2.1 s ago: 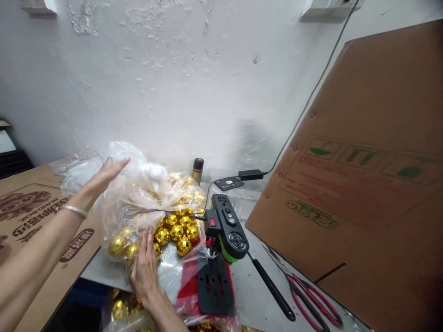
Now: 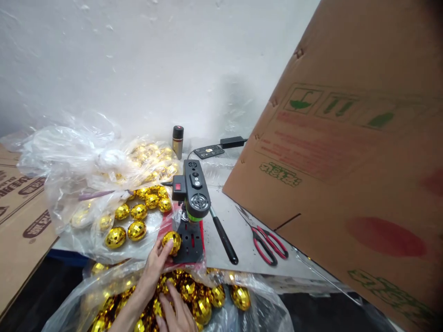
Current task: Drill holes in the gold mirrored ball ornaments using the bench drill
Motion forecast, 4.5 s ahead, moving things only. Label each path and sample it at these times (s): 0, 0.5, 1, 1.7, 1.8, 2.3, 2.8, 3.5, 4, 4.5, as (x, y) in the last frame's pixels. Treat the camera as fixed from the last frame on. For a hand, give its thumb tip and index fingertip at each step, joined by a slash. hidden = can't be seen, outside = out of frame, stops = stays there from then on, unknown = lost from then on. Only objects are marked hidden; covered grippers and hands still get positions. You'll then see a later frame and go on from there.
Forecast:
gold mirrored ball: (172, 243) (183, 238) (188, 237) (190, 238) (190, 237) (190, 238) (190, 238) (190, 237) (189, 238) hidden
bench drill lever with black grip: (225, 240) (225, 240) (225, 240) (220, 253) (220, 254) (220, 257) (219, 256) (211, 254) (227, 243) (223, 248)
left hand: (173, 239)/(173, 237) (186, 244)/(183, 227) (191, 240)/(188, 227) (191, 242)/(189, 233) (192, 242)/(190, 233) (193, 242)/(189, 233) (193, 243)/(189, 232) (195, 241)/(189, 232) (192, 248)/(189, 231) (144, 233)/(143, 221)

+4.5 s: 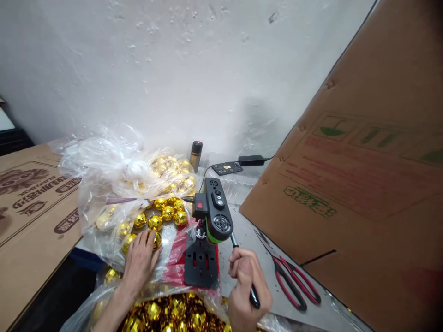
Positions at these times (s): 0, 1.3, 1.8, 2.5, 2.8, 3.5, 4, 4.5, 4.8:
gold mirrored ball: (154, 241) (202, 255) (203, 256) (204, 256) (203, 255) (203, 255) (205, 255) (192, 287) hidden
bench drill lever with black grip: (246, 278) (246, 279) (239, 288) (240, 290) (240, 289) (239, 283) (227, 279) (250, 270) (245, 273)
left hand: (157, 244)/(156, 231) (204, 260)/(201, 245) (207, 264)/(204, 246) (207, 264)/(205, 248) (207, 264)/(205, 248) (207, 265)/(205, 248) (208, 268)/(204, 249) (199, 306)/(198, 271) (163, 234)/(167, 224)
right hand: (242, 259)/(231, 273) (242, 260)/(232, 272) (237, 272)/(225, 283) (240, 273)/(224, 280) (238, 275)/(223, 283) (237, 270)/(223, 283) (226, 276)/(216, 284) (245, 247)/(232, 267) (240, 255)/(231, 273)

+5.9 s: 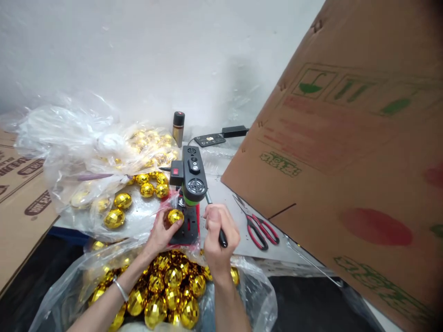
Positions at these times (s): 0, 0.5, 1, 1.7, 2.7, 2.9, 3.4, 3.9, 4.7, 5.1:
gold mirrored ball: (175, 218) (183, 221) (185, 220) (185, 220) (186, 220) (186, 220) (186, 220) hidden hidden hidden
gold mirrored ball: (147, 190) (147, 190) (147, 190) (147, 190) (147, 190) (147, 190) (147, 190) (147, 190) (164, 217) (181, 218)
bench drill lever with black grip: (217, 225) (217, 226) (217, 228) (213, 236) (214, 236) (213, 237) (207, 236) (216, 229) stops
left hand: (181, 220)/(173, 210) (189, 228)/(186, 212) (191, 225)/(185, 215) (190, 226)/(186, 216) (191, 228)/(188, 215) (191, 228)/(187, 215) (192, 228)/(188, 214) (158, 222)/(156, 208) (170, 214)/(168, 211) (187, 225)/(183, 211)
right hand: (212, 211)/(205, 230) (212, 213)/(205, 231) (212, 213)/(204, 228) (209, 227)/(199, 235) (209, 230)/(201, 239) (210, 230)/(201, 239) (204, 231)/(197, 240) (211, 217)/(202, 229) stops

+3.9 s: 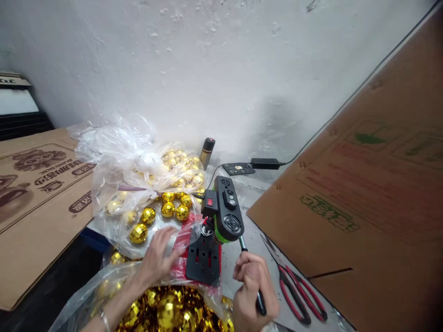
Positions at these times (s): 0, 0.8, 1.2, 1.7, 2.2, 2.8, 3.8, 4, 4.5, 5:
gold mirrored ball: (168, 210) (188, 245) (204, 251) (207, 252) (207, 253) (207, 253) (197, 275) hidden hidden hidden
gold mirrored ball: (182, 213) (182, 213) (182, 213) (182, 213) (182, 213) (182, 213) (182, 213) (182, 213) (182, 226) (203, 250)
bench drill lever with black grip: (254, 282) (259, 281) (257, 283) (256, 285) (248, 289) (247, 286) (263, 279) (256, 281) (265, 277) (264, 278)
left hand: (178, 247)/(177, 230) (192, 242)/(188, 236) (207, 258)/(204, 240) (209, 261)/(208, 246) (210, 263)/(208, 246) (209, 265)/(209, 246) (204, 297)/(198, 255) (179, 228)/(176, 215) (181, 218)/(182, 217) (204, 256)/(196, 238)
right hand: (248, 264)/(235, 275) (252, 260)/(239, 277) (251, 262)/(239, 277) (248, 266)/(237, 281) (244, 277)/(230, 284) (247, 277)/(231, 288) (255, 253)/(243, 269) (249, 259)/(237, 272) (259, 253)/(244, 273) (256, 255)/(244, 271)

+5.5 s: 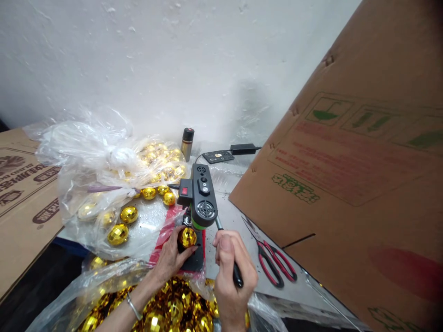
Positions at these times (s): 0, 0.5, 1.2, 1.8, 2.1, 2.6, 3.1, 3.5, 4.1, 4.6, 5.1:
gold mirrored ball: (188, 238) (189, 242) (191, 242) (191, 242) (191, 242) (191, 241) (180, 274) (161, 297) hidden hidden hidden
gold mirrored ball: (118, 234) (118, 234) (118, 234) (118, 234) (118, 234) (118, 234) (118, 234) (118, 234) (118, 234) (120, 233) (137, 241)
bench drill lever with black grip: (230, 259) (229, 260) (222, 266) (221, 267) (221, 267) (210, 265) (224, 265) stops
left hand: (193, 245)/(186, 229) (193, 250)/(188, 231) (194, 252)/(190, 234) (194, 252)/(190, 233) (194, 252)/(190, 233) (194, 254)/(191, 233) (178, 288)/(183, 262) (156, 318)/(164, 282) (166, 306)/(176, 294) (126, 227)/(122, 228) (141, 240)/(142, 229)
right hand: (224, 239)/(212, 253) (224, 241)/(213, 254) (219, 257)/(207, 268) (219, 258)/(206, 267) (218, 258)/(207, 267) (209, 261)/(199, 268) (221, 244)/(212, 259) (218, 247)/(208, 267) (218, 252)/(207, 266) stops

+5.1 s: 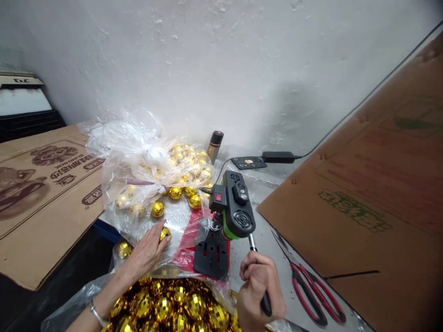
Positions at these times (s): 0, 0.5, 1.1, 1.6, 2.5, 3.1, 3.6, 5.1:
gold mirrored ball: (163, 236) (204, 249) (211, 249) (214, 248) (215, 248) (216, 248) (207, 264) hidden
gold mirrored ball: (158, 209) (158, 209) (158, 209) (158, 209) (158, 209) (158, 209) (158, 209) (207, 246)
bench drill lever with black grip: (260, 281) (281, 270) (277, 276) (266, 285) (258, 284) (246, 270) (275, 262) (277, 277)
left hand: (167, 236)/(167, 225) (206, 248)/(200, 237) (210, 258)/(214, 237) (215, 260)/(216, 240) (217, 263)/(217, 241) (222, 269)/(219, 239) (208, 283)/(212, 254) (209, 254)/(206, 233)
right hand: (253, 265)/(242, 279) (272, 245)/(261, 271) (268, 252)/(255, 267) (261, 267)/(247, 281) (256, 273)/(242, 283) (235, 268)/(231, 280) (271, 243)/(255, 265) (269, 254)/(254, 271)

